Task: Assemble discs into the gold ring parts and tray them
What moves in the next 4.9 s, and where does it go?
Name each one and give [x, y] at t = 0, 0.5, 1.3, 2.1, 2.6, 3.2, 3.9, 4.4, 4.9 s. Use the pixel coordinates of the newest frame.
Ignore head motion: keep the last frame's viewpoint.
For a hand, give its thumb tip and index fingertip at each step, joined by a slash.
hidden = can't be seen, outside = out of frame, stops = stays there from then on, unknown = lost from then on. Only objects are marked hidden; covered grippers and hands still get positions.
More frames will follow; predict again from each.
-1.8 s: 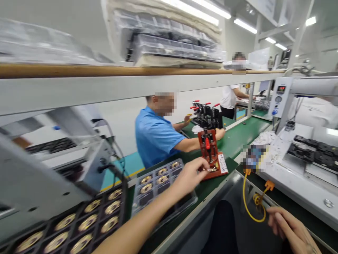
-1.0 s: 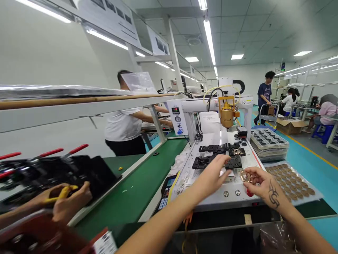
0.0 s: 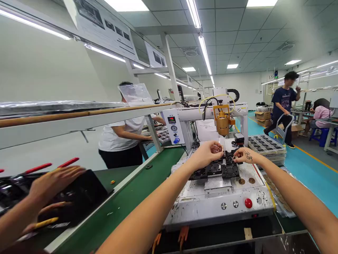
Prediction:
gold ring part: [218, 148] [201, 173] [197, 237] outside outside outside outside outside outside
small bronze disc: [241, 181] [241, 181] hidden hidden [214, 240] outside outside outside outside
left hand: [224, 154]/[221, 150] [206, 181]/[207, 172] [202, 250]/[200, 227] outside/[194, 250] outside outside outside outside outside
right hand: [232, 158]/[233, 157] [231, 159]/[232, 157] [246, 181]/[248, 180] [242, 182]/[246, 181] [213, 235]/[218, 232] outside outside outside outside

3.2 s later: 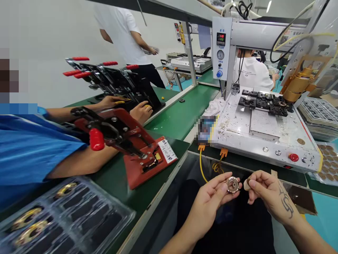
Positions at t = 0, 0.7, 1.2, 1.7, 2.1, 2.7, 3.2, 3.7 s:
gold ring part: [232, 185] [234, 188] [237, 189] [234, 187] [230, 183] [222, 185] [204, 167] [169, 157]
small bronze disc: [247, 184] [235, 190] [238, 191] [234, 188] [230, 184] [222, 185] [205, 166] [170, 156]
red-handled toggle press lever: [97, 139] [97, 139] [97, 139] [97, 139] [97, 139] [97, 139] [97, 139] outside
left hand: [228, 183]/[233, 174] [232, 189]/[236, 177] [234, 190]/[239, 179] [235, 191]/[234, 173] [231, 186]/[229, 185] [225, 186]/[223, 189] [128, 143]/[127, 157] outside/[23, 92]
right hand: [249, 182]/[249, 185] [238, 186]/[243, 194] [240, 186]/[244, 194] [238, 189]/[231, 184] [232, 183]/[232, 185] [223, 191]/[222, 179] [208, 172]/[202, 163] [173, 162]/[172, 153]

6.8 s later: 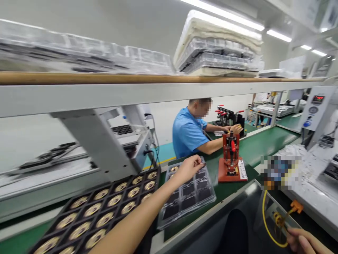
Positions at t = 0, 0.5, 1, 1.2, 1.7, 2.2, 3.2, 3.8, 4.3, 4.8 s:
gold ring part: hidden outside outside outside outside outside outside outside [334, 246] [326, 247]
gold ring part: [202, 164] [319, 209] outside outside outside outside outside stops
left hand: [202, 166]/[201, 166] [314, 210]/[320, 212] outside outside outside outside outside outside outside/[336, 240] [320, 236]/[325, 240]

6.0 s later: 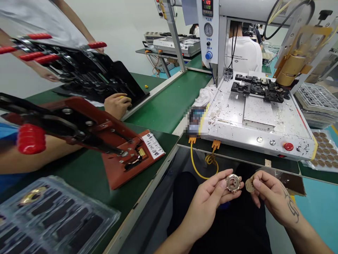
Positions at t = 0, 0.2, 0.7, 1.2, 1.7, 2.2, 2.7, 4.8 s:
gold ring part: [133, 159] [133, 159] [133, 159] [133, 159] [133, 159] [133, 159] [133, 159] [48, 191]
small bronze disc: [250, 185] [250, 186] [244, 185] [236, 187] [237, 187] [235, 184] [227, 179] hidden
left hand: [228, 180]/[233, 171] [229, 180]/[234, 171] [229, 182]/[235, 172] [231, 185]/[236, 173] [232, 186]/[238, 175] [235, 190]/[235, 173] [229, 186]/[229, 185] [79, 187]/[80, 179]
right hand: [253, 180]/[255, 188] [253, 180]/[255, 189] [249, 180]/[251, 189] [240, 182]/[242, 190] [240, 183]/[243, 190] [237, 186]/[235, 182] [228, 181]/[227, 180] unknown

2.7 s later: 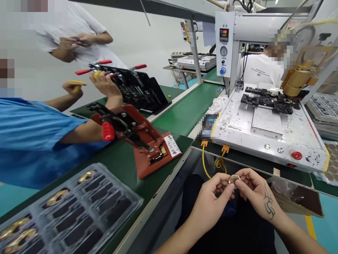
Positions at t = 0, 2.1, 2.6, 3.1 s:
gold ring part: [234, 180] hidden [142, 166] [142, 166]
gold ring part: [156, 156] [102, 172] hidden hidden
small bronze disc: hidden [111, 169] outside hidden
red-handled toggle press lever: [108, 131] hidden hidden [88, 141]
left hand: [236, 184]/[235, 185] [122, 171]/[122, 166] unknown

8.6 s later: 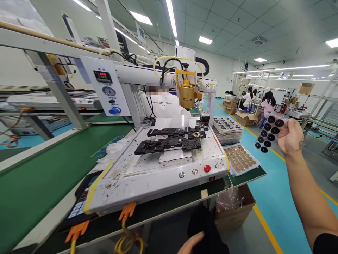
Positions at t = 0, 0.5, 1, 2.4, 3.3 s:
clear sheet of bronze discs: [270, 133] outside [176, 232] [173, 214] [173, 214]
right hand: [291, 118]/[288, 123] outside [213, 219]/[204, 215] [209, 208]/[204, 220] unknown

